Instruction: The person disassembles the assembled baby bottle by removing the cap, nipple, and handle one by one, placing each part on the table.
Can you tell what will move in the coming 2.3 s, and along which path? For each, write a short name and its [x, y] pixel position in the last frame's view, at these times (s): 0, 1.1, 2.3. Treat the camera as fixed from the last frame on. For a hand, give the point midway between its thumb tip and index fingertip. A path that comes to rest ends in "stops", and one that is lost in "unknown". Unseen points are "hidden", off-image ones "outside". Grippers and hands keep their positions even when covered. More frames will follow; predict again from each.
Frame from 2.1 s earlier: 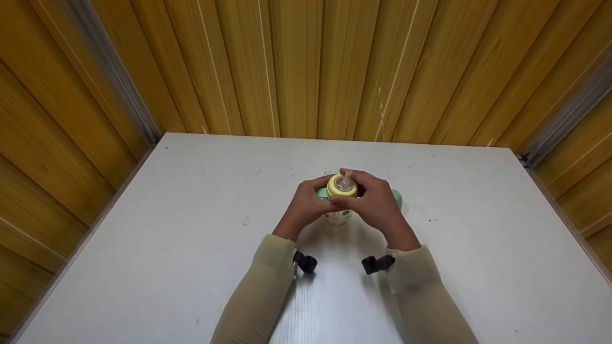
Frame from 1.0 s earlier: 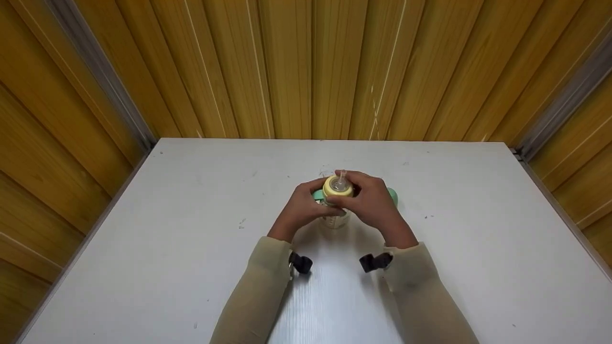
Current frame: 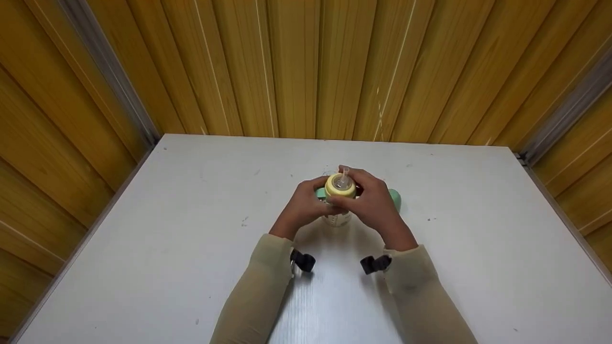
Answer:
right hand: [338, 186] [336, 191] [337, 202]

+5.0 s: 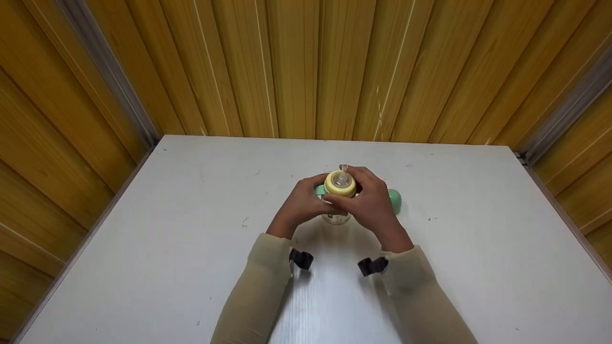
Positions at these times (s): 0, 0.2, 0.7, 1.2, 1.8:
left hand: [352, 196] [352, 198] [352, 199] [351, 202] [348, 209]

